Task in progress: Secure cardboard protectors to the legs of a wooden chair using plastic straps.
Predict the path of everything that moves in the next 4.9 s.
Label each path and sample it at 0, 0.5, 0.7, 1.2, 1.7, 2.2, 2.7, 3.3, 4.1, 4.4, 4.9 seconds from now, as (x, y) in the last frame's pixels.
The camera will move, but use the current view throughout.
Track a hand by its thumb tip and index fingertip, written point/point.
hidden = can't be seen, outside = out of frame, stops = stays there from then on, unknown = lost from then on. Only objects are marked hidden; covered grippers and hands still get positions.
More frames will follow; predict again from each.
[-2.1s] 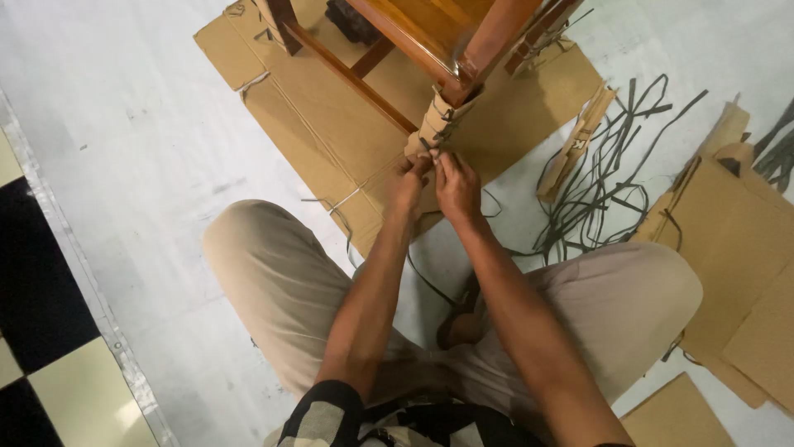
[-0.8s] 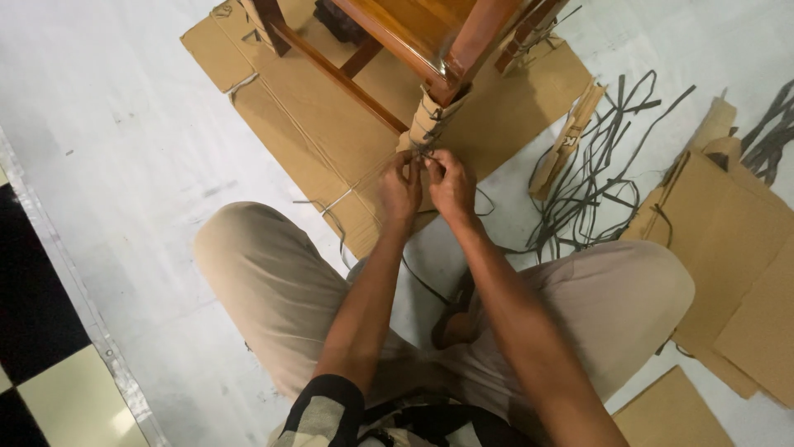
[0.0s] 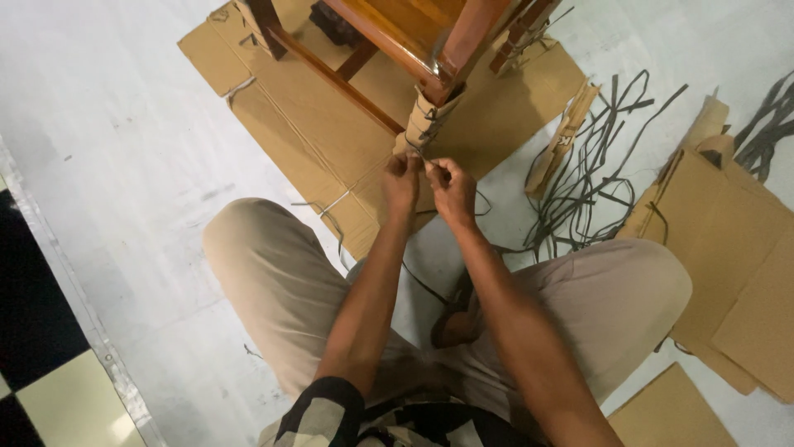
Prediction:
thin dark plastic strap: (488, 205) (488, 205) (488, 205) (487, 189) (487, 189) (473, 191) (501, 174) (463, 194) (422, 224) (410, 220) (425, 167)
left hand: (412, 156)/(415, 162) (420, 150)/(423, 149) (421, 145)/(423, 147) (434, 185)/(428, 185) (417, 209)/(419, 200) (420, 214)/(421, 207) (461, 187)/(461, 194) (432, 172)/(433, 174) (404, 193)/(401, 194) (385, 189)/(386, 190) (376, 173)/(376, 165)
right hand: (428, 167)/(430, 167) (430, 166)/(429, 168) (428, 166)/(428, 167) (456, 190)/(456, 187) (490, 195)/(485, 191) (461, 221)/(454, 222) (497, 179)/(495, 174) (478, 214)/(479, 209) (417, 202)/(414, 210) (425, 212)/(432, 217) (484, 161)/(488, 171)

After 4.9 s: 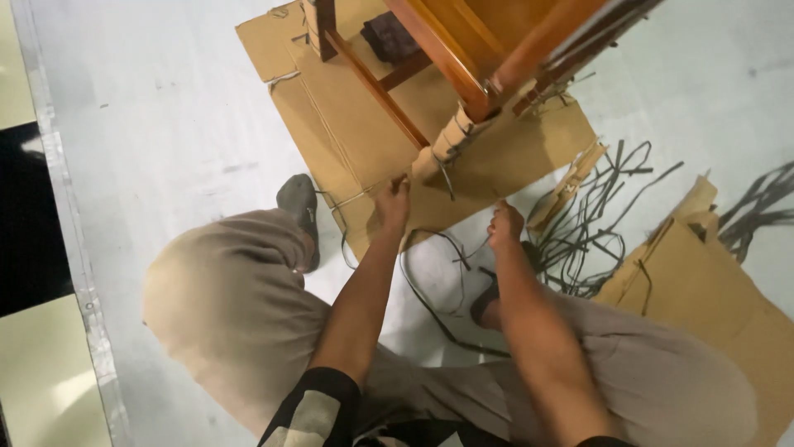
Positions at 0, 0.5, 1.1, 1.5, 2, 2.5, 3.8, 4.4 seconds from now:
thin dark plastic strap: (454, 185) (444, 178) (437, 184) (433, 181) (438, 195) (440, 203) (433, 204) (433, 201)
left hand: (402, 181)/(404, 174) (418, 184)/(419, 169) (415, 178)/(413, 174) (395, 182)/(419, 179) (431, 197)/(427, 197) (443, 206)/(439, 206) (430, 214)/(428, 209) (424, 193)/(429, 201)
right hand: (500, 198)/(502, 207) (469, 174)/(471, 176) (466, 213)/(467, 190) (471, 183)/(471, 185) (453, 201)/(451, 206) (448, 211)/(445, 215) (441, 207)/(442, 201) (438, 207)/(438, 204)

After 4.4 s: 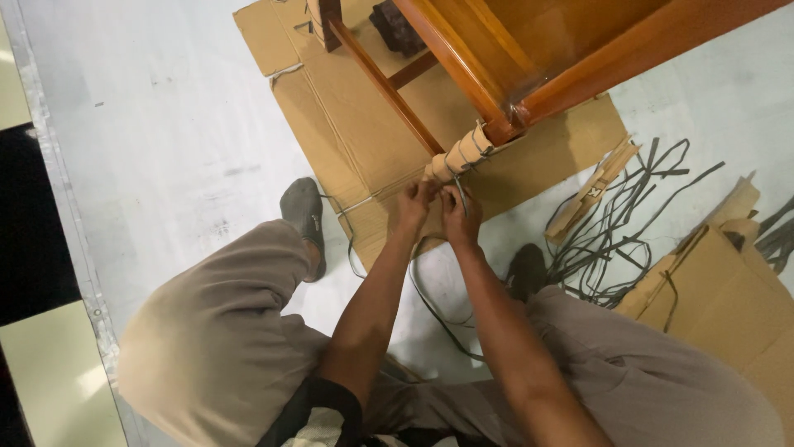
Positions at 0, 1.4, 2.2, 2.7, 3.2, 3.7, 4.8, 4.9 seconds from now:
left hand: (427, 175)/(433, 183) (429, 186)/(428, 187) (427, 179)/(424, 181) (442, 200)/(442, 202) (440, 204)/(440, 201) (434, 205)/(432, 201) (439, 183)/(440, 190) (439, 183)/(441, 191)
right hand: (442, 192)/(442, 190) (459, 191)/(459, 189) (468, 199)/(462, 197) (436, 204)/(436, 204) (442, 190)/(445, 190) stops

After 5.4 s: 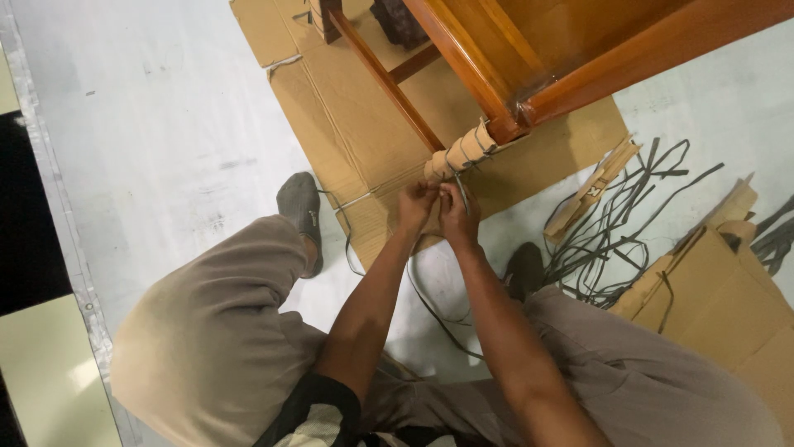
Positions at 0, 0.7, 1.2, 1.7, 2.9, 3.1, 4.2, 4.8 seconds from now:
thin dark plastic strap: (438, 184) (440, 184) (437, 184) (435, 178) (452, 152) stops
short grey plastic strap: (346, 223) (346, 223) (346, 223) (346, 223) (342, 198) (369, 191) (440, 188) (472, 152)
left hand: (439, 185)/(437, 185) (433, 187)/(432, 186) (426, 179)/(427, 179) (424, 181)/(422, 178) (349, 191)/(347, 194) (378, 173)/(378, 179) (441, 179)/(439, 179) (431, 159)/(430, 146)
right hand: (443, 191)/(438, 186) (452, 196)/(450, 189) (454, 193)/(456, 196) (458, 192)/(461, 198) (442, 204)/(439, 209) (443, 197)/(438, 200) (449, 196)/(448, 204) (509, 183)/(513, 191)

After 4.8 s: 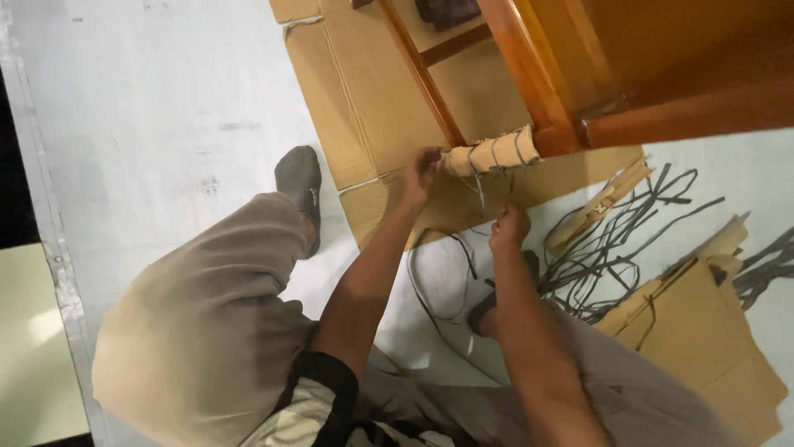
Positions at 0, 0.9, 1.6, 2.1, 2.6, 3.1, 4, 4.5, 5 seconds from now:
short grey plastic strap: (479, 164) (445, 159) (457, 170) (457, 173) (461, 179) (454, 174) stops
left hand: (436, 163)/(435, 148) (433, 163)/(430, 163) (448, 174)/(444, 178) (457, 179)/(453, 184) (454, 185)/(452, 187) (443, 193)/(446, 189) (441, 170)/(439, 172) (450, 178)/(449, 180) (445, 185)/(448, 180)
right hand: (508, 198)/(511, 207) (491, 174)/(500, 160) (466, 190)/(464, 194) (455, 203)/(452, 197) (458, 202)/(458, 199) (451, 184)/(454, 178) stops

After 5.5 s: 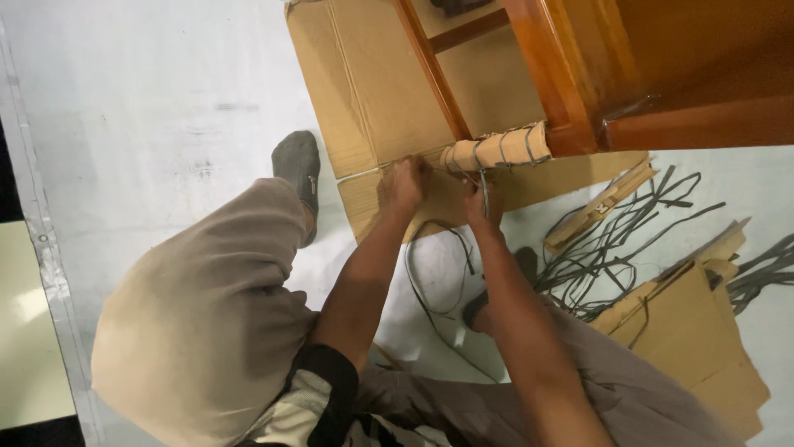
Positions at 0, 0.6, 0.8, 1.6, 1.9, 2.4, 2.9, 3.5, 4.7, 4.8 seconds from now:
left hand: (422, 170)/(425, 167) (428, 172)/(426, 169) (434, 185)/(434, 184) (442, 193)/(444, 187) (445, 192)/(447, 187) (440, 169)/(435, 170) (449, 177)/(447, 181) (447, 183)/(446, 178) (441, 176)/(441, 174) (441, 174)/(441, 174)
right hand: (469, 181)/(471, 188) (474, 184)/(471, 189) (457, 190)/(461, 193) (448, 178)/(450, 183) (453, 180)/(448, 172) (453, 181)/(453, 177) (456, 179)/(458, 185) (456, 186)/(453, 178) (457, 194)/(455, 191) (458, 194)/(456, 192)

